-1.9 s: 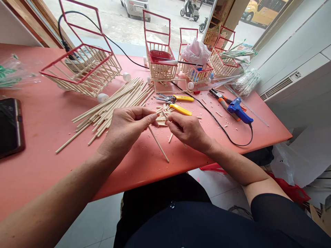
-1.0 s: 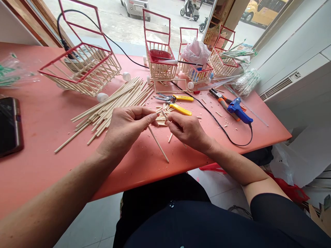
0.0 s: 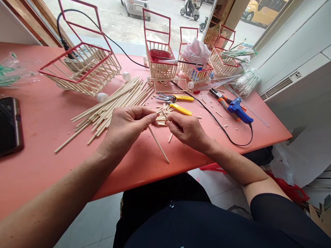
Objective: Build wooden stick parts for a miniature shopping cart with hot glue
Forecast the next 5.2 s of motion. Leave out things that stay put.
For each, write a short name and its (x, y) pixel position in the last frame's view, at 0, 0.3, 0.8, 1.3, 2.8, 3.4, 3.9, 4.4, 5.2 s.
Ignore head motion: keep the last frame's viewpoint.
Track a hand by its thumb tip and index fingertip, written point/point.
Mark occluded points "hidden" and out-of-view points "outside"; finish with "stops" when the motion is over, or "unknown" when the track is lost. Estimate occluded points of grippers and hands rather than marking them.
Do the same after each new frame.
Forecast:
left hand: (162, 116)/(161, 120) (161, 115)/(160, 120) (162, 116)/(160, 120) (164, 114)/(160, 118) (169, 115)/(162, 122) stops

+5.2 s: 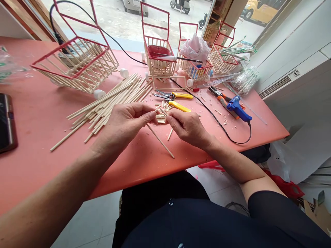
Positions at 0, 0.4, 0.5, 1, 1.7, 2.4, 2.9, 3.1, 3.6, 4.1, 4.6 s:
L-shaped wooden stick assembly: (158, 137) (158, 137) (159, 138) (162, 143) (162, 146) (161, 145) (161, 148) (161, 145) (160, 153) (161, 150) (155, 149)
straight wooden stick: (167, 115) (168, 110) (170, 109) (178, 111) (178, 110) (179, 115) (175, 117) (179, 114) (178, 113) (186, 109) (198, 99)
left hand: (170, 112)/(160, 117) (171, 113)/(162, 117) (171, 113)/(162, 117) (171, 119)/(169, 120) (172, 122)/(166, 125) (171, 119)/(166, 124) (170, 122)/(166, 125) (170, 121)/(165, 126) (170, 125)/(167, 129) (171, 122)/(166, 126) (163, 123)/(160, 128)
right hand: (166, 117)/(171, 126) (168, 114)/(171, 123) (169, 112)/(171, 120) (160, 116)/(167, 117) (163, 115)/(168, 120) (162, 116)/(165, 119) (167, 116)/(171, 124) (164, 114)/(170, 122) (163, 118)/(170, 122) (169, 105)/(180, 115) (193, 105)/(196, 110)

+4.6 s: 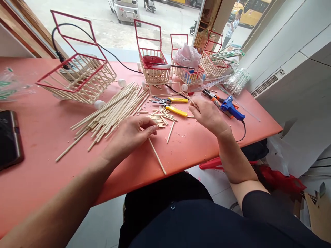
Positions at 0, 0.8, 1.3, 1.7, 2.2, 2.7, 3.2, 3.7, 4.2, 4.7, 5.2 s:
L-shaped wooden stick assembly: (155, 152) (154, 151) (156, 149) (154, 150) (154, 148) (154, 148) (155, 147) (155, 148) (160, 158) stops
straight wooden stick: (192, 102) (187, 131) stops
translucent hot glue stick: hidden hidden hidden hidden hidden hidden hidden (215, 76) (231, 76) (181, 99) (178, 95)
left hand: (160, 127)/(158, 132) (153, 122)/(152, 127) (153, 123)/(152, 127) (149, 125)/(150, 128) (148, 127)/(149, 128) (147, 126)/(148, 128) (148, 125)/(149, 129) (149, 125)/(148, 127) (151, 120)/(150, 117) (176, 131)/(168, 126) (178, 131)/(173, 131)
right hand: (189, 107)/(191, 112) (214, 79)/(210, 80) (230, 76)/(228, 77) (221, 83)/(219, 83) (219, 80)/(217, 82) (222, 78)/(222, 76) (222, 80)/(219, 80) (233, 66)/(231, 71) (220, 82)/(217, 91) (166, 128)/(171, 126) (222, 115)/(225, 111)

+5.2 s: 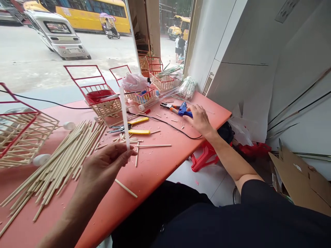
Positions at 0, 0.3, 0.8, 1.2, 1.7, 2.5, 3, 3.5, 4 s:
translucent hot glue stick: (125, 118) (87, 122) (44, 164) (11, 187) (51, 209) (99, 197) (91, 200) (96, 210) (104, 208)
blue hot glue gun: (185, 111) (185, 109) (175, 103) (148, 104) (124, 116) (121, 119) (126, 117) (130, 119) (129, 123)
left hand: (137, 151)/(135, 151) (130, 151)/(126, 151) (115, 144)/(114, 144) (100, 143)/(104, 139) (107, 141)/(109, 133) (114, 149)/(122, 139) (113, 150)/(119, 140) (119, 156)/(127, 147) (120, 152)/(128, 142)
right hand: (182, 117)/(183, 114) (187, 114)/(189, 109) (182, 99)/(182, 109) (153, 110)/(158, 114) (132, 123)/(145, 121) (129, 131)/(144, 127) (132, 135)/(148, 130) (134, 139)/(140, 120) (130, 139)/(136, 118)

